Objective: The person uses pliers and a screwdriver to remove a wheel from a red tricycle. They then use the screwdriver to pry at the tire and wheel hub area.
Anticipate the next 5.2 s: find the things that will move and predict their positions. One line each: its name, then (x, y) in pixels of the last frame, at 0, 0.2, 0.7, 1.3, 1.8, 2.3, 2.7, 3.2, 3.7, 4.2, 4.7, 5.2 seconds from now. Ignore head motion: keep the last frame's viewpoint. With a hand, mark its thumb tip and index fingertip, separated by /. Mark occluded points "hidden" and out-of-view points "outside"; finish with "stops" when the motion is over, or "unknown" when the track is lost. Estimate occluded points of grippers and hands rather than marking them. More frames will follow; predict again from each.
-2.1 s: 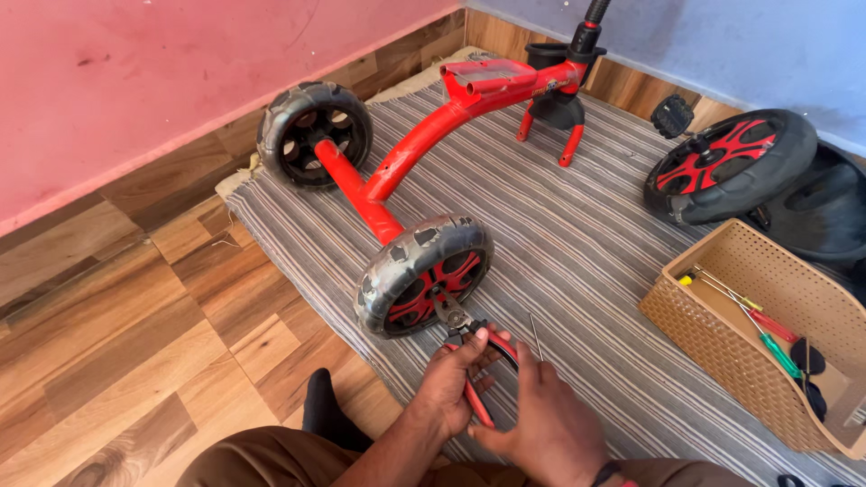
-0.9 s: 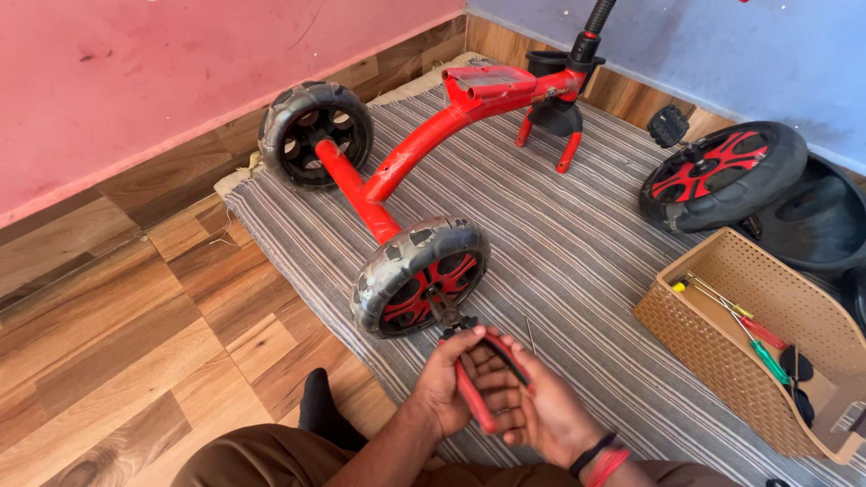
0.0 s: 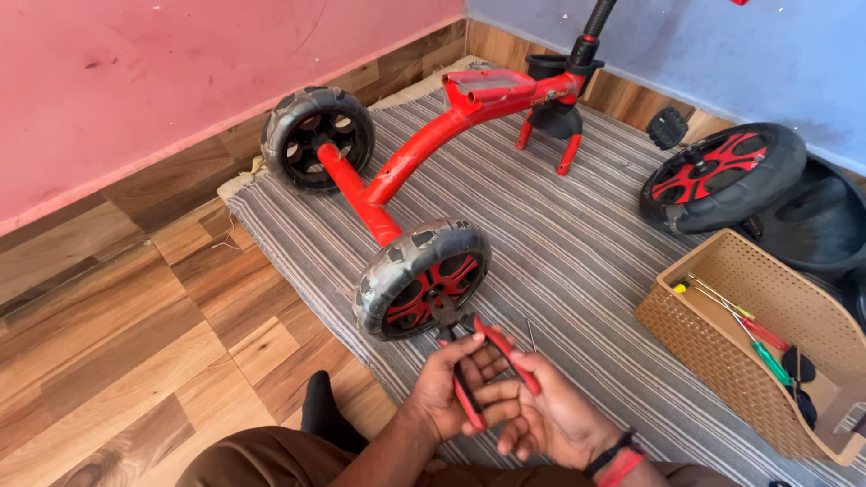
red-handled pliers: (468, 346) (472, 355) (481, 346) (467, 352) (473, 353) (473, 354) (465, 353) (471, 356) (467, 359) (465, 359) (466, 361) (468, 366)
red tricycle frame with rear wheels: (437, 133) (437, 133) (437, 133) (437, 133) (437, 133) (437, 133) (437, 133) (437, 133) (423, 139) (416, 137) stops
left hand: (480, 338)/(509, 345) (488, 338)/(503, 345) (470, 322)/(499, 339) (475, 342)/(488, 346) (482, 377)/(505, 342) (480, 369)/(498, 340) (480, 332)/(487, 341) (455, 354)/(428, 337) (406, 295)/(381, 244) (397, 298)/(379, 244) (392, 296)/(376, 242) (392, 293)/(373, 240)
right hand: (520, 351)/(474, 402) (481, 393)/(498, 364) (504, 366)/(486, 384) (496, 369)/(500, 379) (524, 373)/(527, 365) (488, 389)/(512, 349) (482, 403)/(479, 391) (476, 382)/(464, 378) (474, 390)/(470, 363) (474, 393)/(466, 368) (471, 400)/(466, 381) (472, 403)/(467, 389)

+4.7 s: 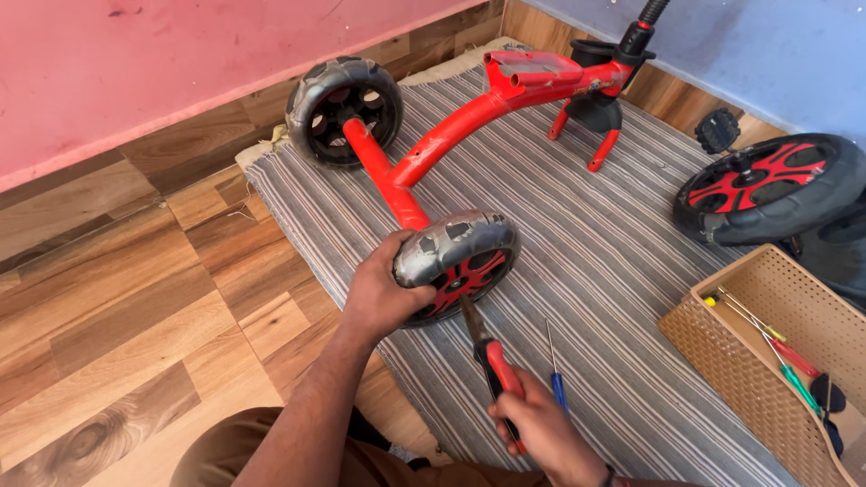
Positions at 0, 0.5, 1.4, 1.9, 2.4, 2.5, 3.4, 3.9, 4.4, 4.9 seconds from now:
red-handled pliers: (492, 363) (494, 368) (488, 352) (490, 365) (484, 369) (496, 360) (408, 352) (407, 345) (404, 346) (399, 345)
right hand: (496, 404)/(489, 382) (497, 406)/(490, 390) (491, 386)/(493, 343) (495, 404)/(498, 350) (486, 398)/(497, 353) (490, 368)/(480, 360) (391, 347)/(388, 346) (383, 340)/(384, 344) (379, 348)/(388, 344) (372, 337)/(376, 337)

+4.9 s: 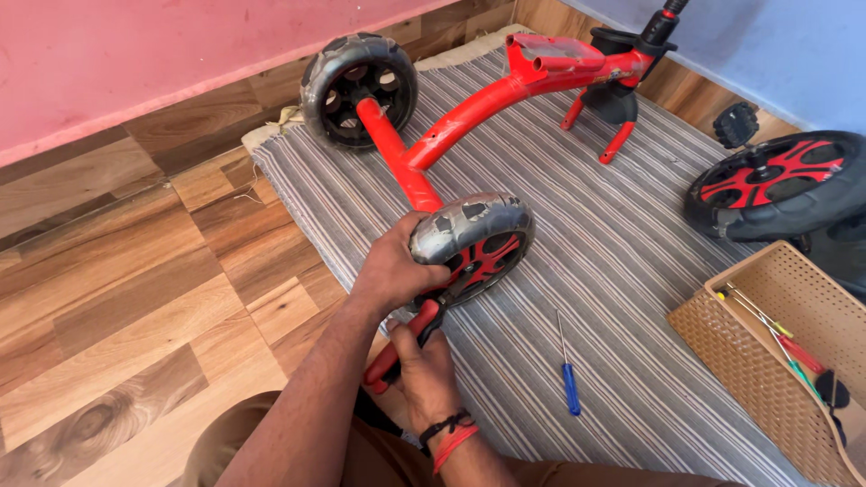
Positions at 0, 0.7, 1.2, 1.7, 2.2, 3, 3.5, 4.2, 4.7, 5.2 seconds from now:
red-handled pliers: (419, 325) (467, 335) (506, 339) (514, 342) stops
blue-handled screwdriver: (567, 363) (567, 363) (567, 363) (572, 370) (584, 324) (538, 290) (525, 253) (743, 263) (631, 258) (673, 261)
red tricycle frame with rear wheels: (480, 104) (484, 103) (483, 102) (482, 105) (487, 101) (481, 105) (497, 107) (574, 161) (580, 165) (613, 178)
left hand: (442, 274)/(433, 222) (445, 274)/(434, 222) (448, 284)/(432, 217) (449, 281)/(431, 217) (448, 282)/(431, 225) (415, 219)/(422, 227) (457, 230)/(460, 230) (606, 292)/(614, 304) (453, 203)/(463, 204) (491, 229)/(495, 234)
right hand: (389, 317)/(391, 317) (444, 330)/(446, 338) (507, 342)/(546, 312) (555, 382)/(576, 374) (568, 333)/(565, 326) (539, 316)/(533, 302) (524, 319)/(516, 298) (643, 314)/(660, 277) (576, 305)/(572, 287) (623, 298)/(619, 282)

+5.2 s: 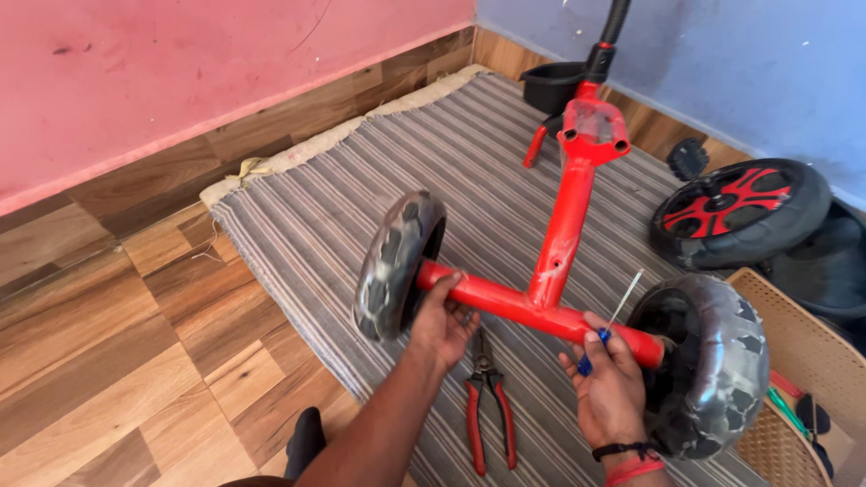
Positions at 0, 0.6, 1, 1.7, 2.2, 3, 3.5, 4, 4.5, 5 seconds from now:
blue-handled screwdriver: (608, 329) (594, 317) (562, 331) (496, 366) (480, 361) (580, 360) (579, 360) (494, 369) (488, 352) (484, 356)
red tricycle frame with rear wheels: (568, 216) (553, 219) (543, 216) (551, 220) stops
left hand: (454, 275)/(459, 278) (453, 312)/(463, 314) (414, 332)/(413, 318) (409, 341)/(360, 279) (415, 308)/(380, 277) (416, 312)/(379, 278) (416, 312)/(378, 275) (414, 311)/(375, 275) (413, 310)/(374, 276) (423, 324)/(376, 272)
right hand: (591, 337)/(586, 320) (582, 326)/(575, 312) (553, 345)/(546, 328) (490, 381)/(472, 379) (478, 377)/(462, 383) (560, 374)/(552, 374) (561, 369)/(553, 371) (492, 386)/(483, 376) (486, 383)/(477, 382) (490, 385)/(482, 386)

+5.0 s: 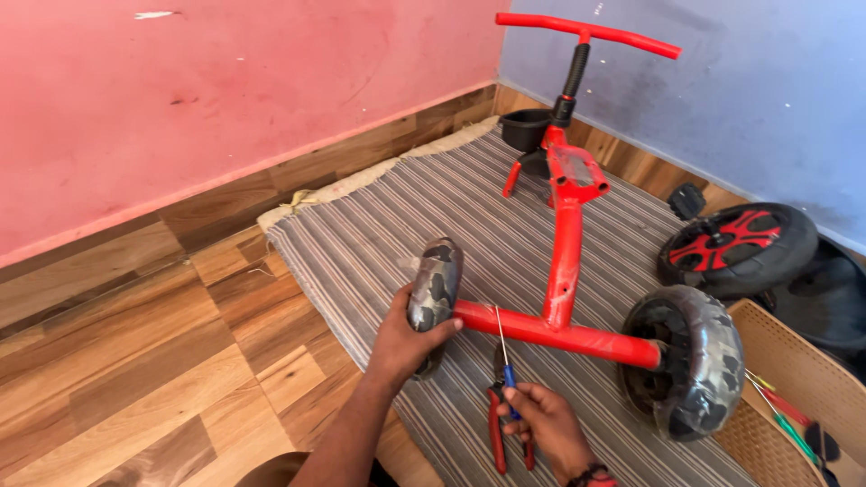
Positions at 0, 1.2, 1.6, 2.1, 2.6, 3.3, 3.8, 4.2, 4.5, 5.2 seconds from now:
blue-handled screwdriver: (507, 365) (510, 366) (508, 377) (478, 355) (457, 346) (478, 284) (487, 287) (498, 333) (484, 317) (488, 311)
left hand: (459, 325)/(419, 284) (441, 373)/(441, 368) (431, 332)/(419, 293) (443, 313)/(417, 284) (439, 304)/(423, 292) (433, 300)/(427, 295) (435, 297)/(425, 288) stops
right hand: (512, 392)/(505, 394) (510, 393)/(500, 390) (511, 401)/(499, 389) (483, 369)/(468, 373) (462, 352)/(445, 359) (449, 291)/(461, 288) (470, 283)/(474, 291) (481, 326)/(480, 335) (468, 313)/(463, 323) (490, 317)/(491, 313)

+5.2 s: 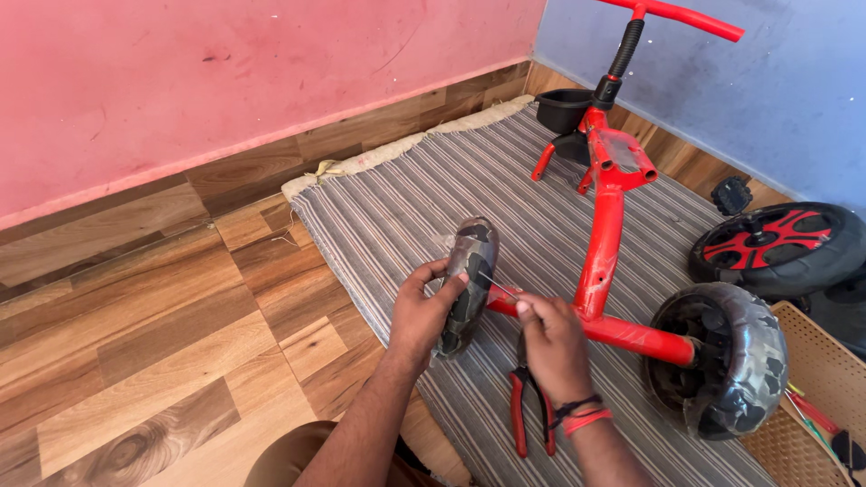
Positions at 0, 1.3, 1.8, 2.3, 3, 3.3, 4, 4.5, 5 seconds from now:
blue-handled screwdriver: (516, 296) (502, 275) (504, 266) (486, 283) (518, 302) (513, 313) (495, 308) (533, 348) (502, 313)
left hand: (463, 278)/(452, 265) (461, 280)/(454, 267) (460, 274)/(457, 265) (461, 276)/(457, 266) (456, 270)/(453, 262) (476, 288)/(453, 260) (473, 282)/(451, 257) (452, 277)/(448, 272) (463, 298)/(449, 281)
right hand: (519, 303)/(518, 298) (493, 284)/(513, 274) (492, 283)/(518, 269) (479, 304)/(497, 290) (511, 316)/(508, 323) (483, 305)/(487, 323) (499, 306)/(498, 303) (511, 336)/(520, 334) (508, 318)/(516, 314)

